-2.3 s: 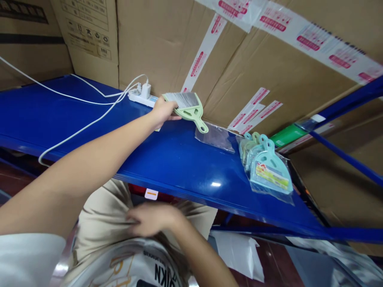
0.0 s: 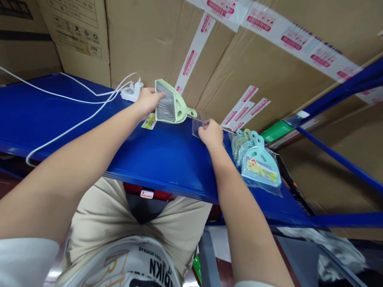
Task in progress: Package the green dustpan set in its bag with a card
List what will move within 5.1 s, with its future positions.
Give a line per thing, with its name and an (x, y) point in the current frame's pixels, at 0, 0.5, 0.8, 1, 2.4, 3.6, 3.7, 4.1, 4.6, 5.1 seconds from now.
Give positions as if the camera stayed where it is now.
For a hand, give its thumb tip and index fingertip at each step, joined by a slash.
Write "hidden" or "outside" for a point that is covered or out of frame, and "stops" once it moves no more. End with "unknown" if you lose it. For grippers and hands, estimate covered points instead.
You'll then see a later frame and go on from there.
green dustpan and brush set: (172, 104) (178, 109) (180, 107) (180, 105) (184, 111) (184, 114) (184, 114) (183, 111) (185, 112) (189, 112)
clear plastic bag: (202, 129) (201, 115) (202, 111) (201, 110) (196, 115) (194, 118) (193, 118) (188, 115) (188, 115) (186, 112)
left hand: (166, 96)/(166, 93) (171, 101)/(170, 96) (171, 97)/(173, 97) (171, 94)/(175, 91) (173, 98)/(174, 99) (169, 107)/(169, 104) (169, 106)/(168, 104) (169, 105)/(172, 100) unknown
right hand: (201, 130)/(199, 125) (199, 125)/(194, 122) (195, 122)/(191, 118) (196, 118)/(191, 114) (205, 117)/(204, 116) (206, 120)/(209, 119) (206, 120)/(209, 119) (203, 119)/(207, 118) (206, 117)/(208, 116) (211, 119)/(215, 118)

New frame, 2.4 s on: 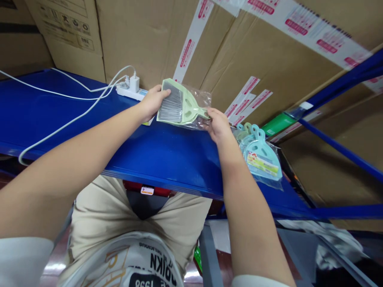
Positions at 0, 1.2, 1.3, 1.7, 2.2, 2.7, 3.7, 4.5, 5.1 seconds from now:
green dustpan and brush set: (181, 105) (183, 109) (184, 109) (182, 107) (187, 107) (191, 107) (193, 126) (192, 130) (193, 130)
clear plastic bag: (193, 108) (191, 112) (191, 112) (186, 110) (187, 109) (185, 107) (187, 126) (188, 130) (189, 130)
left hand: (170, 92)/(170, 92) (166, 101)/(165, 98) (166, 101)/(165, 98) (165, 100)/(168, 94) unknown
right hand: (203, 112)/(202, 110) (205, 114)/(207, 113) (205, 114)/(207, 113) (202, 113)/(205, 112) (205, 111)/(206, 110) (210, 113)/(214, 112) (211, 122)/(213, 119) (210, 130)/(208, 127) (209, 128)/(206, 128)

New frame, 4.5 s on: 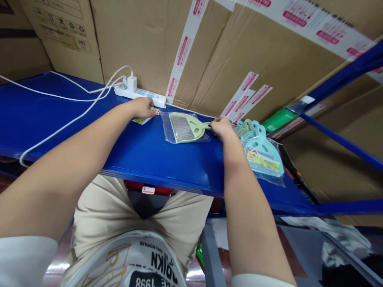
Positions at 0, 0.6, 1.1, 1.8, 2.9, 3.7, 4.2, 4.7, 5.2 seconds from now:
yellow-green printed card: (144, 118) (145, 119) (144, 118) (156, 114) (179, 110) (161, 110) stops
left hand: (152, 116)/(152, 106) (158, 114)/(155, 106) (157, 118)/(156, 107) (156, 118)/(157, 112) (177, 118)/(185, 98) (174, 115)/(178, 104) (175, 116)/(177, 108) (176, 116)/(178, 111) (177, 115)/(180, 111)
right hand: (209, 128)/(208, 125) (208, 126)/(205, 126) (208, 126)/(205, 126) (206, 117)/(207, 114) (175, 114)/(186, 113) (174, 115)/(176, 108) (172, 113)/(176, 110) (176, 116)/(178, 105) (173, 110)/(180, 104)

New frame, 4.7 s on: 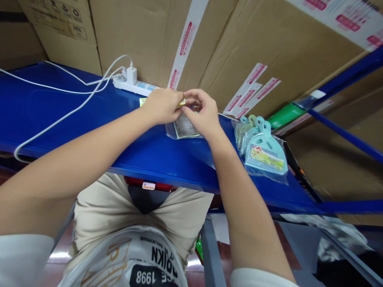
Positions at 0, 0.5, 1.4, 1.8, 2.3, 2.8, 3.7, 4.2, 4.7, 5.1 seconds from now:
yellow-green printed card: (162, 102) (161, 103) (164, 102) (187, 97) (190, 95) (182, 94) (200, 93) (181, 107) (164, 102) (163, 101)
left hand: (177, 110)/(179, 105) (178, 109)/(182, 105) (177, 109)/(177, 103) (170, 108)/(172, 96) (171, 113)/(179, 84) (179, 101)/(184, 91) (164, 80)/(164, 73) (186, 107)/(187, 107) (170, 94)/(168, 95) (173, 90)/(167, 93)
right hand: (177, 110)/(180, 98) (174, 104)/(182, 97) (176, 107)/(181, 96) (196, 96)/(201, 92) (201, 95)/(204, 91) (180, 96)/(186, 93) (210, 88)/(212, 85) (195, 99)/(196, 94) (175, 118)/(180, 112) (173, 122)/(172, 113)

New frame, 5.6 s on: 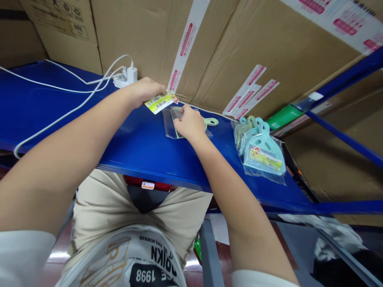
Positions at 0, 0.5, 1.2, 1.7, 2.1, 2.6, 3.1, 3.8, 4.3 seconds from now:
yellow-green printed card: (161, 102) (166, 111) (173, 124) (174, 125) (174, 126) (173, 128) (174, 127) (178, 122) (179, 119)
right hand: (177, 121)/(176, 115) (179, 118)/(182, 115) (179, 116)/(183, 113) (178, 116)/(182, 113) (177, 116)/(181, 114) (178, 119)/(180, 115) (178, 118)/(179, 115) (181, 118)/(183, 111) (181, 116)/(183, 111)

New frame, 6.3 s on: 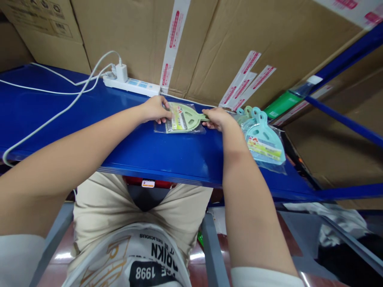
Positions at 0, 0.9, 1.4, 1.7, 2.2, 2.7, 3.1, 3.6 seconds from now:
left hand: (172, 120)/(170, 109) (170, 117)/(173, 110) (168, 115)/(170, 107) (168, 113)/(169, 108) (172, 112)/(171, 106) stops

